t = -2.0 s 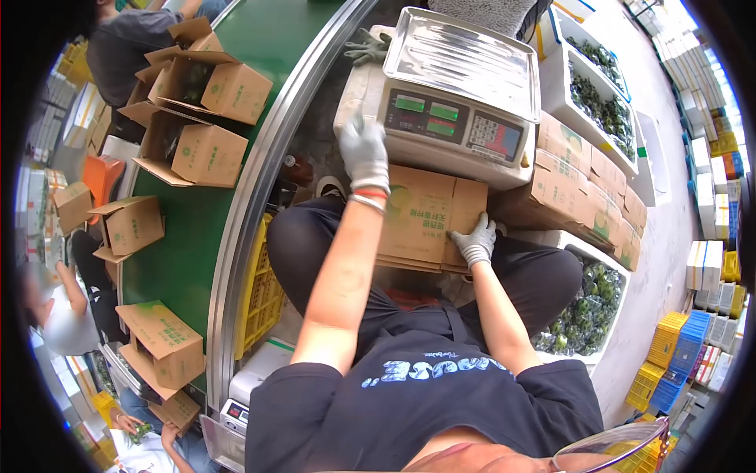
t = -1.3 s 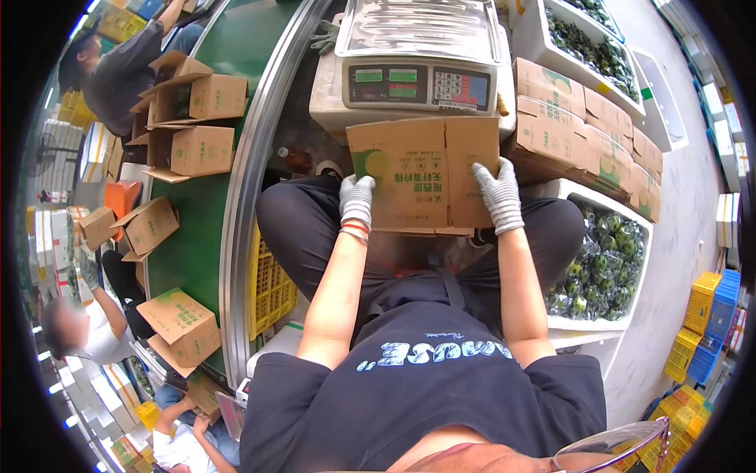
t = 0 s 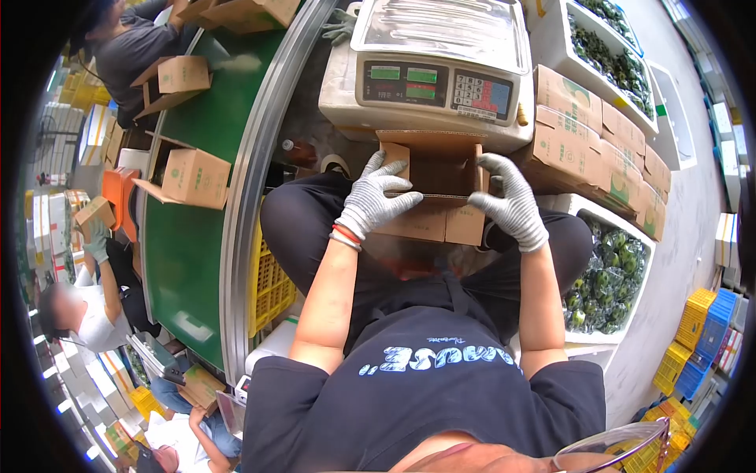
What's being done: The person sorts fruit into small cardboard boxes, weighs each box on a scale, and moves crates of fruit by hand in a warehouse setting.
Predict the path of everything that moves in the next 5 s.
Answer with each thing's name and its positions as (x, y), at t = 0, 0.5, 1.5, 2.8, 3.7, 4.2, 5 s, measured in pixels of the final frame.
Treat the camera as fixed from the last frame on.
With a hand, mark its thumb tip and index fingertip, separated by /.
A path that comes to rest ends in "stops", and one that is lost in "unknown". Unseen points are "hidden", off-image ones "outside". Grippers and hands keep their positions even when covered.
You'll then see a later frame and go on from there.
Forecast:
empty folding cardboard box: (431, 171) (422, 169) (423, 175) (431, 176) (392, 154) (399, 158) (423, 180)
left hand: (412, 196)/(406, 186) (400, 161)/(371, 148) (401, 167)/(376, 148) (437, 166)/(434, 149) (359, 161)/(365, 143) (374, 178)/(376, 153) (336, 23)/outside
right hand: (467, 192)/(484, 156) (445, 172)/(461, 131) (444, 170)/(466, 142) (450, 143)/(472, 103) outside (267, 5)/outside (463, 13)/outside

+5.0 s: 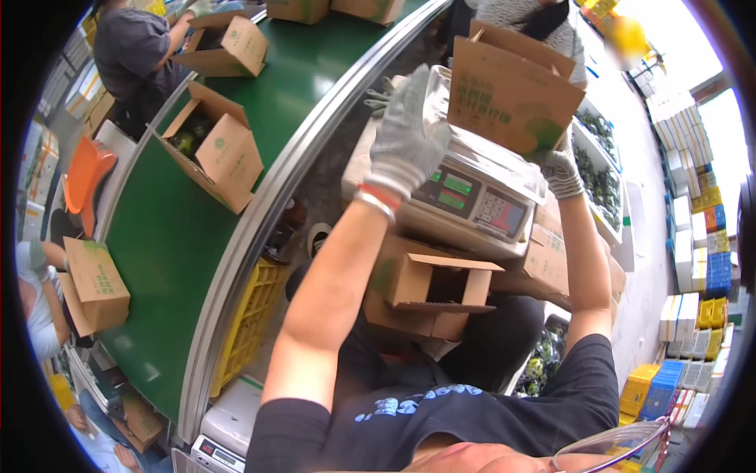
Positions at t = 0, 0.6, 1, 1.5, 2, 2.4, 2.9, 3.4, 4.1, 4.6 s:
open cardboard box of fruit: (510, 95) (531, 135) (531, 135) (529, 125) (524, 122) (483, 70) (271, 68) (262, 81) stops
left hand: (442, 125)/(420, 73) (474, 126)/(474, 92) (465, 131)/(467, 99) (510, 155)/(514, 108) (495, 122)/(491, 111) (455, 91)/(420, 56) (367, 97)/(332, 71) (401, 179)/(382, 135) (393, 122)/(379, 104) (396, 130)/(381, 112)
right hand: (535, 155)/(537, 109) (576, 186)/(591, 161) (582, 199)/(588, 181) (532, 177)/(531, 154) (530, 176)/(529, 149) (502, 140)/(499, 107) (279, 116)/(314, 83) (381, 48)/(405, 40) (375, 9)/(383, 3) (383, 15)/(393, 7)

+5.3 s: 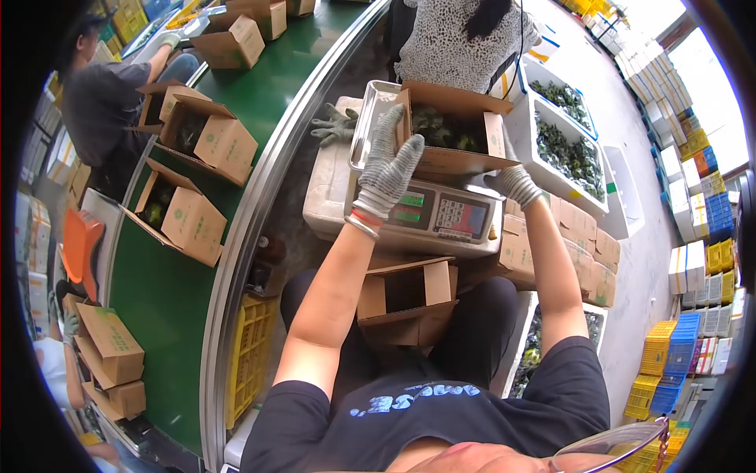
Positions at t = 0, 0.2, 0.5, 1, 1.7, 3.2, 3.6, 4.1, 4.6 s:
plastic-wrapped green fruit: hidden hidden hidden (515, 200) (440, 212) (429, 189) (431, 187) (394, 175) hidden
plastic-wrapped green fruit: hidden hidden hidden hidden (525, 355) (589, 280) (427, 125) stops
left hand: (420, 139)/(401, 107) (379, 127)/(369, 100) (365, 129)/(361, 106) (485, 225)/(477, 162) (449, 210)/(445, 200) (433, 192)/(444, 149) (430, 190)/(438, 149) (412, 189)/(409, 156) (412, 151)/(417, 123)
right hand: (483, 168)/(483, 139) (526, 156)/(534, 123) (476, 121)/(473, 101) (511, 221)/(521, 204) (526, 355)/(534, 353) (578, 291)/(607, 268) (486, 151)/(491, 123) (560, 291)/(572, 280) (533, 178)/(531, 155)

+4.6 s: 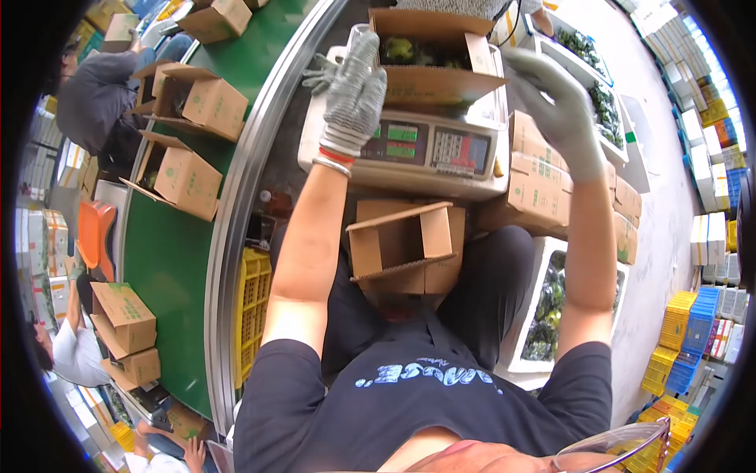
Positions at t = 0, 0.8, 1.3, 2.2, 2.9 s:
open cardboard box of fruit: (431, 61) (424, 42) (310, 12) hidden (252, 73)
left hand: (378, 71)/(378, 42) (389, 61)/(386, 48) (304, 64)/(271, 51) (308, 137)/(306, 120) (406, 259)/(407, 216)
right hand: (517, 85)/(511, 60) (461, 86)/(468, 39) (361, 51)/(358, 21) (437, 219)/(420, 178) (427, 233)/(437, 201)

